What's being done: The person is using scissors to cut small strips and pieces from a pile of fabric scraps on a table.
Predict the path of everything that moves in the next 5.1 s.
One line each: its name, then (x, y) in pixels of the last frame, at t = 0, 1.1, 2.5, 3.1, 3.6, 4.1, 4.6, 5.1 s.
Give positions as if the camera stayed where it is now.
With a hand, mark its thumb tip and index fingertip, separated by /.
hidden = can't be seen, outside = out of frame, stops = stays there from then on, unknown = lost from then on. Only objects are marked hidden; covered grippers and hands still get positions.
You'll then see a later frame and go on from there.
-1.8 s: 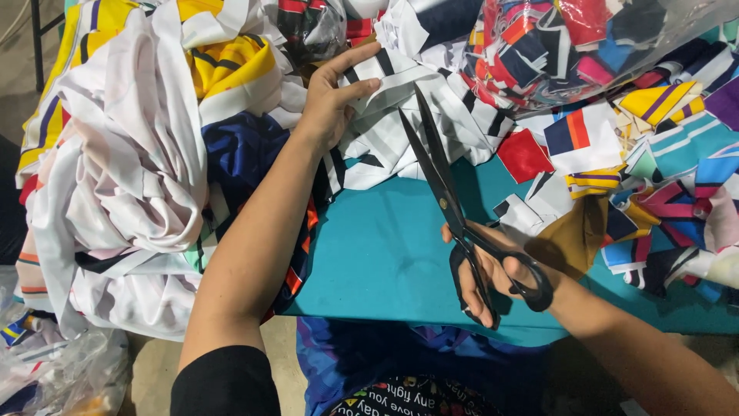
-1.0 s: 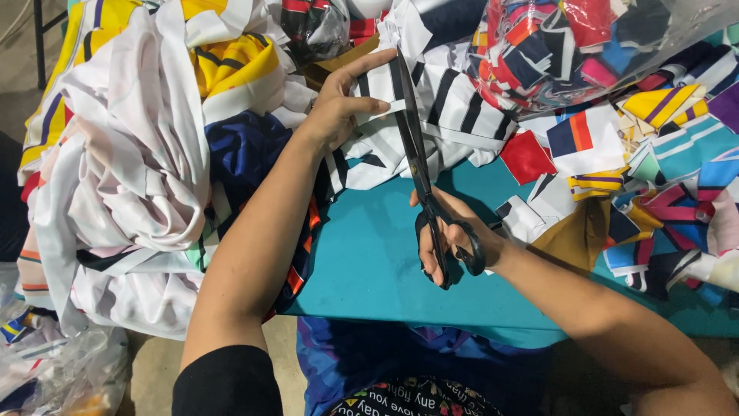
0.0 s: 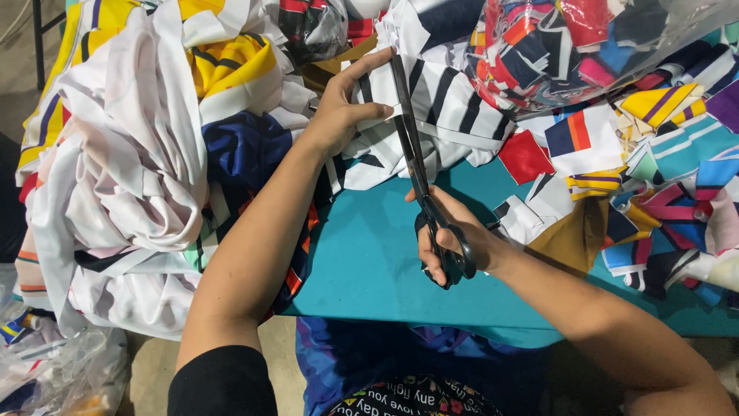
left hand: (387, 112)/(392, 53) (391, 113)/(391, 46) (397, 109)/(389, 46) (398, 110)/(388, 43) (400, 117)/(389, 42) (387, 87)/(384, 39) (383, 96)/(385, 53) (385, 103)/(383, 47)
right hand: (444, 238)/(407, 207) (418, 233)/(405, 203) (428, 238)/(412, 207) (415, 241)/(407, 206) (418, 241)/(409, 200) (414, 241)/(406, 204) (420, 245)/(403, 207) (430, 249)/(399, 207)

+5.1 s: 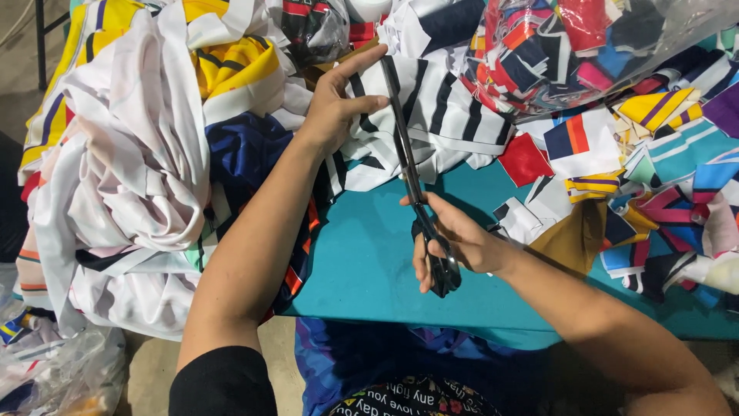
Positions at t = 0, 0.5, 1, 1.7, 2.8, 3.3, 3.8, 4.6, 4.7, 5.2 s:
left hand: (386, 106)/(384, 51) (399, 117)/(388, 46) (402, 120)/(387, 44) (385, 88)/(381, 45) (394, 109)/(385, 45) (381, 86)/(373, 41) (393, 110)/(381, 41) (399, 117)/(385, 43) (399, 116)/(386, 43) (389, 89)/(381, 47)
right hand: (429, 250)/(399, 208) (446, 242)/(411, 207) (424, 241)/(408, 204) (429, 239)/(405, 202) (417, 241)/(404, 200) (430, 241)/(404, 200) (442, 240)/(408, 203) (424, 236)/(407, 203) (425, 233)/(407, 203) (420, 238)/(406, 199)

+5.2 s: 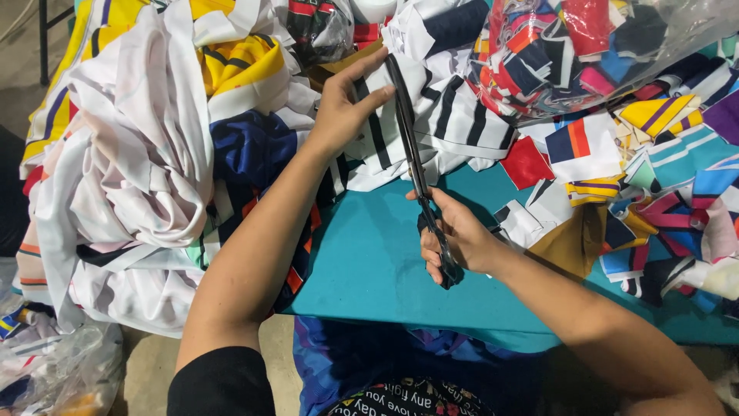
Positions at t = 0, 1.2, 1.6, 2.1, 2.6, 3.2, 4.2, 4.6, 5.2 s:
left hand: (392, 90)/(385, 48) (397, 116)/(389, 46) (399, 118)/(389, 47) (404, 120)/(390, 45) (405, 123)/(391, 45) (395, 108)/(385, 46) (394, 119)/(388, 46) (390, 100)/(386, 45) (395, 116)/(391, 49)
right hand: (421, 239)/(407, 200) (441, 243)/(408, 205) (441, 243)/(409, 205) (432, 239)/(409, 203) (421, 236)/(407, 199) (431, 243)/(407, 202) (425, 241)/(406, 202) (417, 246)/(405, 199) (425, 248)/(405, 199)

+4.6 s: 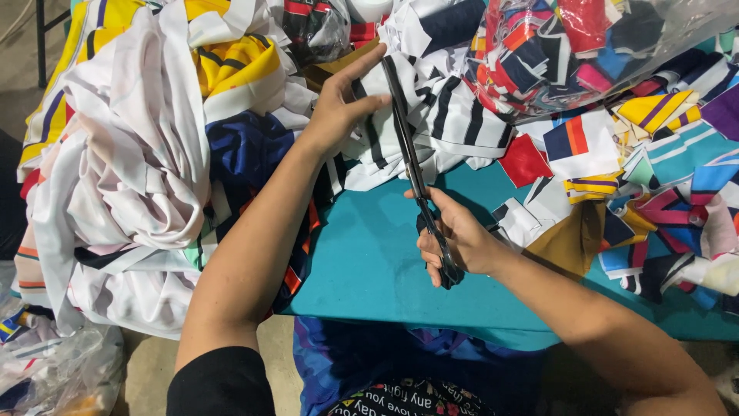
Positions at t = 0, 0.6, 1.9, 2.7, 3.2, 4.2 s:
left hand: (387, 100)/(384, 45) (393, 116)/(388, 49) (383, 103)/(381, 46) (387, 104)/(378, 37) (393, 111)/(385, 41) (385, 96)/(386, 48)
right hand: (416, 246)/(404, 198) (424, 247)/(404, 199) (426, 247)/(398, 192) (441, 251)/(404, 206) (441, 249)/(405, 203) (423, 250)/(403, 201)

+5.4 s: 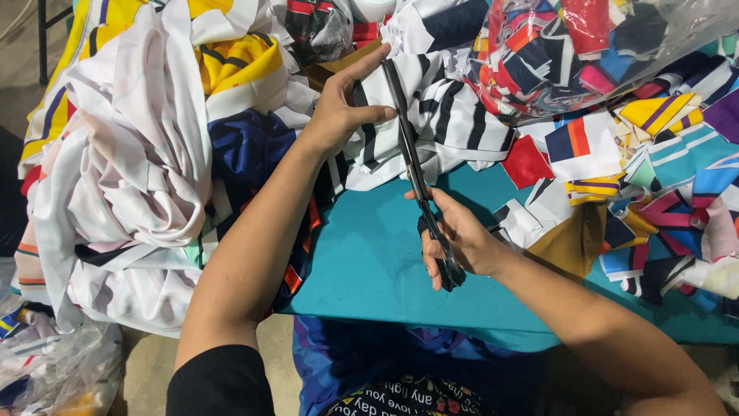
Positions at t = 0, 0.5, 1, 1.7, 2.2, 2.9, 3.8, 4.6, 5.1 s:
large black scissors: (419, 193) (418, 192) (423, 185) (467, 143) (483, 152) (596, 164) (524, 123) (528, 66) (532, 103)
white fabric with black stripes: (424, 121) (423, 120) (424, 112) (412, 77) (406, 108) (411, 106) (420, 111) (420, 119) (417, 121)
left hand: (391, 114)/(388, 48) (389, 99)/(387, 45) (382, 77)/(368, 24) (377, 28)/(377, 25) (350, 87)/(363, 77) (335, 83)/(353, 83) (383, 99)/(394, 98) (393, 109)/(401, 87) (398, 127)/(420, 110)
right hand: (426, 249)/(405, 200) (420, 246)/(404, 198) (436, 260)/(407, 199) (491, 227)/(438, 158) (485, 229)/(498, 154) (625, 228)/(611, 160) (519, 189)/(540, 130) (506, 108)/(544, 62) (490, 164)/(505, 112)

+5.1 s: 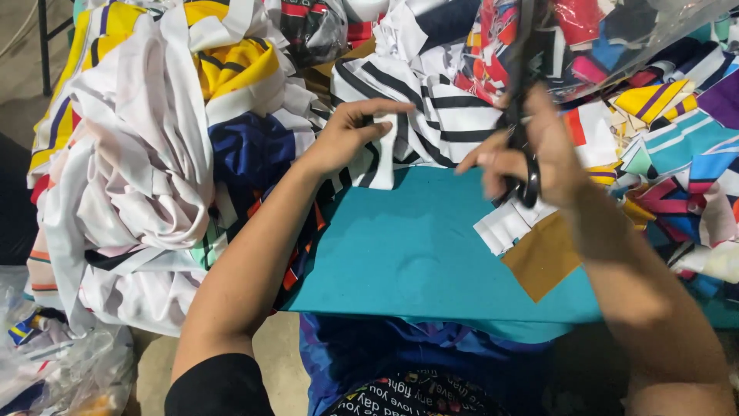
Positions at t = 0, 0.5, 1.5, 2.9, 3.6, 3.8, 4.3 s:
large black scissors: (520, 98) (436, 149) (445, 179) (413, 179) stops
left hand: (392, 126)/(413, 108) (387, 102)/(409, 102) (374, 88)/(368, 47) (388, 113)/(379, 47) (384, 99)/(381, 57) (384, 101)/(378, 52) (387, 110)/(380, 51)
right hand: (482, 159)/(494, 107) (453, 199)/(424, 158) (513, 212)/(439, 203) (428, 224)/(404, 200) stops

